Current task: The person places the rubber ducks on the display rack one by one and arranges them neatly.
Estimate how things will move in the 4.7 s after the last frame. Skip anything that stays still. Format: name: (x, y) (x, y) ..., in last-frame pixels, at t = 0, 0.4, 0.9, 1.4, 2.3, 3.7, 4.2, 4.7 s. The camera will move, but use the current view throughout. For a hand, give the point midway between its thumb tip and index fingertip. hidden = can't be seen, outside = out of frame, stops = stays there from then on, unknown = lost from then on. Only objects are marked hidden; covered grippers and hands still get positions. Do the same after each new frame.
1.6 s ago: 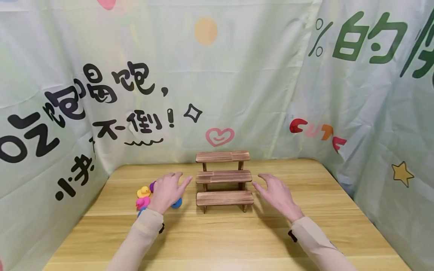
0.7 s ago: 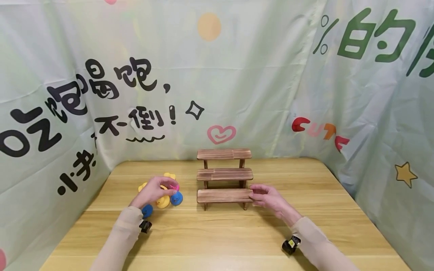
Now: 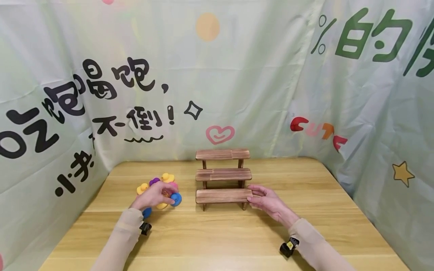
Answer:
blue rubber duck: (176, 199) (176, 200) (177, 198) (182, 193) (184, 176) (216, 153) (225, 153) (231, 150)
left hand: (179, 199) (179, 201) (181, 198) (186, 193) (190, 176) (221, 150) (231, 149) (237, 146)

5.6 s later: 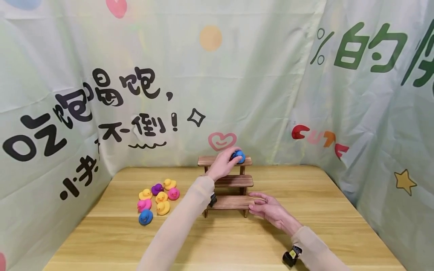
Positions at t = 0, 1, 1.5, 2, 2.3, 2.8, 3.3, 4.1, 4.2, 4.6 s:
left hand: (246, 153) (245, 154) (245, 155) (243, 152) (234, 153) (217, 169) (198, 174) (176, 185) (175, 186) (167, 197)

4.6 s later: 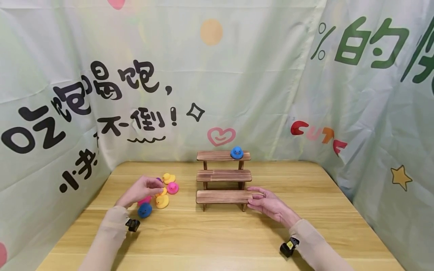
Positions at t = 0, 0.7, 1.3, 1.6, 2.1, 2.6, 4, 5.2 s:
yellow rubber duck: (162, 201) (162, 201) (163, 203) (164, 201) (169, 194) (173, 188) (180, 163) (203, 157)
left hand: (166, 190) (164, 202) (165, 206) (166, 203) (171, 196) (176, 191) (184, 162) (207, 156)

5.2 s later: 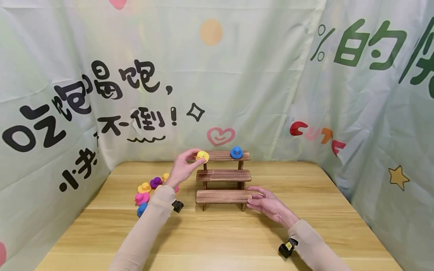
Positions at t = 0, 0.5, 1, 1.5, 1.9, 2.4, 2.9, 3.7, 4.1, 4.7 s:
yellow rubber duck: (203, 157) (207, 154) (212, 153) (217, 153) (220, 153) stops
left hand: (207, 156) (212, 153) (217, 153) (222, 152) (226, 152) stops

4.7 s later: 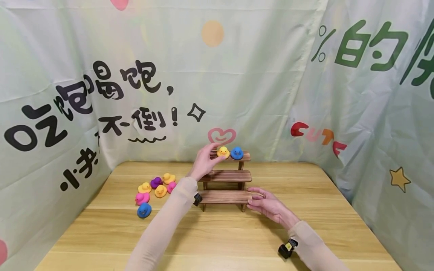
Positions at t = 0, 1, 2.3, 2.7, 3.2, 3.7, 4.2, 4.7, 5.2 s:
blue rubber duck: (144, 210) (144, 210) (144, 210) (144, 210) (144, 210) (145, 210) (145, 211) (148, 208) (155, 197)
left hand: (227, 151) (207, 156) (175, 185) (165, 195) (153, 204) (148, 210) (148, 212) (152, 209) (158, 198)

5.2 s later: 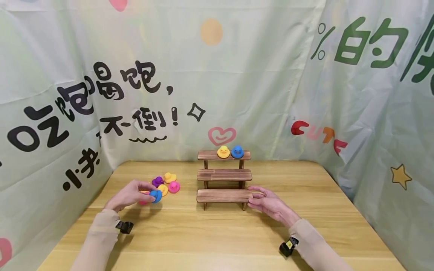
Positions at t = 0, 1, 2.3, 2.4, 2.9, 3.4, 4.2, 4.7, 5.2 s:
blue rubber duck: (156, 196) (165, 178) (181, 166) (182, 165) (188, 161) (195, 156) (206, 153) stops
left hand: (159, 197) (170, 177) (184, 164) (184, 164) (191, 159) (199, 155) (212, 151) stops

